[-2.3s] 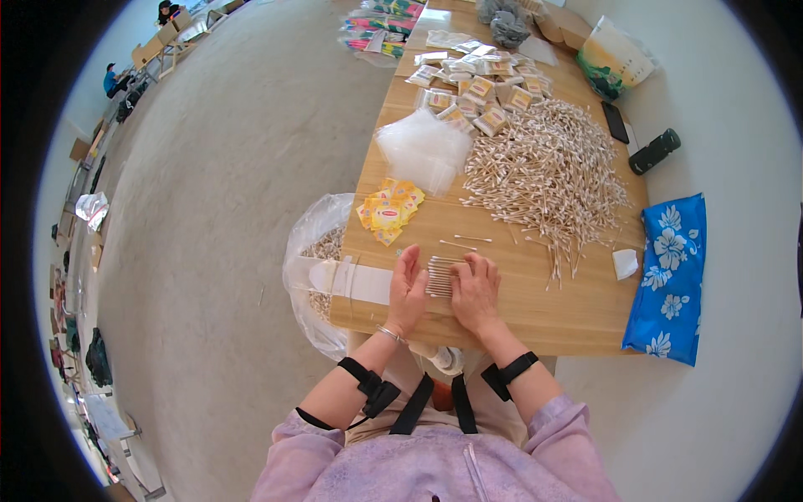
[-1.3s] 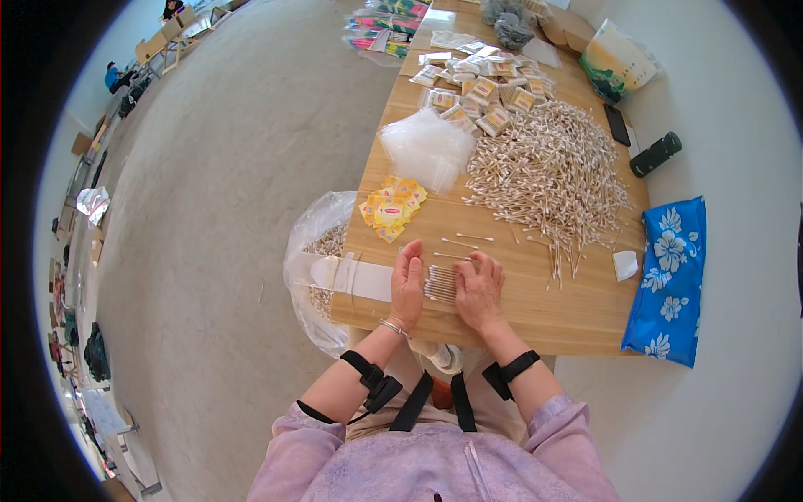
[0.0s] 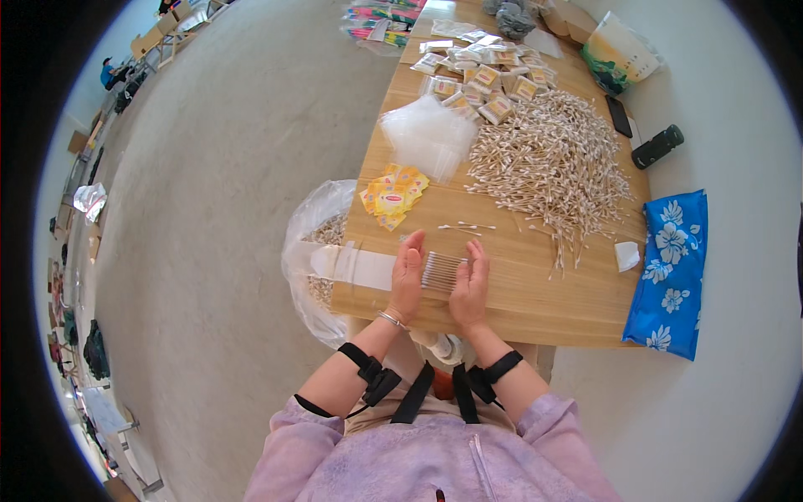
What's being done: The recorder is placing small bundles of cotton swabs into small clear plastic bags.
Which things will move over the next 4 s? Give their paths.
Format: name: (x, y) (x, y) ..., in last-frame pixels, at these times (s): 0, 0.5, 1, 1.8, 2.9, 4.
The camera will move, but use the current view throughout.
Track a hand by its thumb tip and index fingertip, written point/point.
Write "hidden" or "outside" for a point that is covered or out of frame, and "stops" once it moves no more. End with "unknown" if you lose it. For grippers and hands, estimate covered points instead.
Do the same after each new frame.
left hand: (410, 248)/(419, 232) (406, 245)/(415, 229) (411, 248)/(421, 232) (405, 254)/(411, 240) (423, 317)/(425, 288) (445, 326)/(435, 281)
right hand: (461, 264)/(464, 246) (439, 290)/(458, 249) (452, 266)/(468, 238) (419, 307)/(451, 256) (420, 307)/(450, 253) (429, 301)/(451, 255)

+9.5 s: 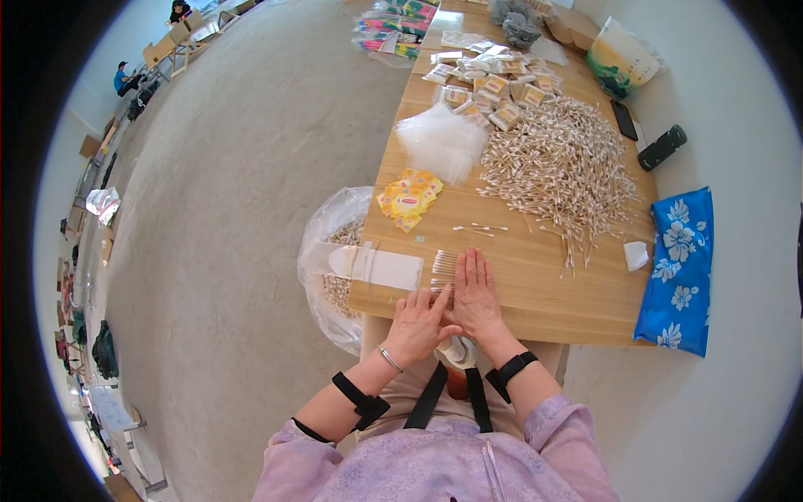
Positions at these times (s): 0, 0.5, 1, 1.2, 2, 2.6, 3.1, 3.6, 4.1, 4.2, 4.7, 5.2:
left hand: (458, 330)/(448, 286) (457, 334)/(451, 292) (458, 331)/(447, 287) (457, 331)/(446, 287) (463, 322)/(444, 279) (463, 312)/(442, 268) (460, 308)/(442, 266) (459, 301)/(441, 261) (460, 297)/(441, 260) (459, 297)/(440, 260) (440, 295)/(437, 252) (441, 291)/(437, 259)

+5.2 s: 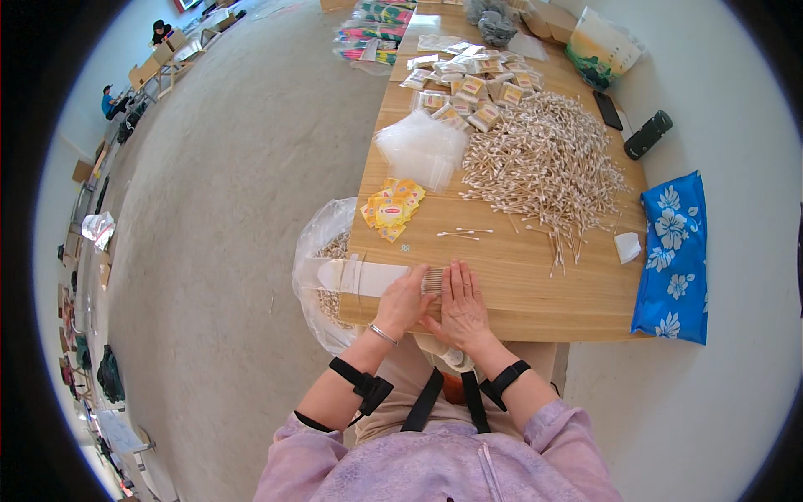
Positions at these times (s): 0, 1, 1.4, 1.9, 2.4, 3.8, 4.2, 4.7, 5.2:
bundle of cotton swabs: (434, 280) (425, 282) (398, 282) (394, 281) (390, 280) (390, 281) (377, 279) (362, 279) hidden
left hand: (431, 297)/(425, 266) (408, 267)/(412, 250) (378, 264)/(387, 249) (374, 263)/(382, 248) (368, 261)/(380, 249) (366, 263)/(377, 251) (340, 289)/(341, 250) (338, 293)/(342, 260) (338, 290)/(333, 250)
right hand: (421, 318)/(450, 268) (412, 312)/(440, 271) (388, 307)/(412, 268) (385, 305)/(409, 265) unknown

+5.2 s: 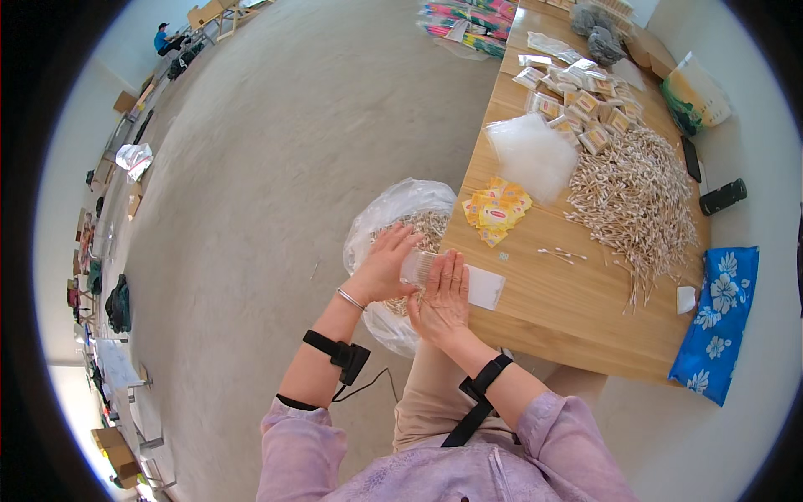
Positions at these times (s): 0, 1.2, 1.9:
left hand: (413, 282)/(418, 240) (411, 252)/(416, 260) (413, 253)/(414, 262)

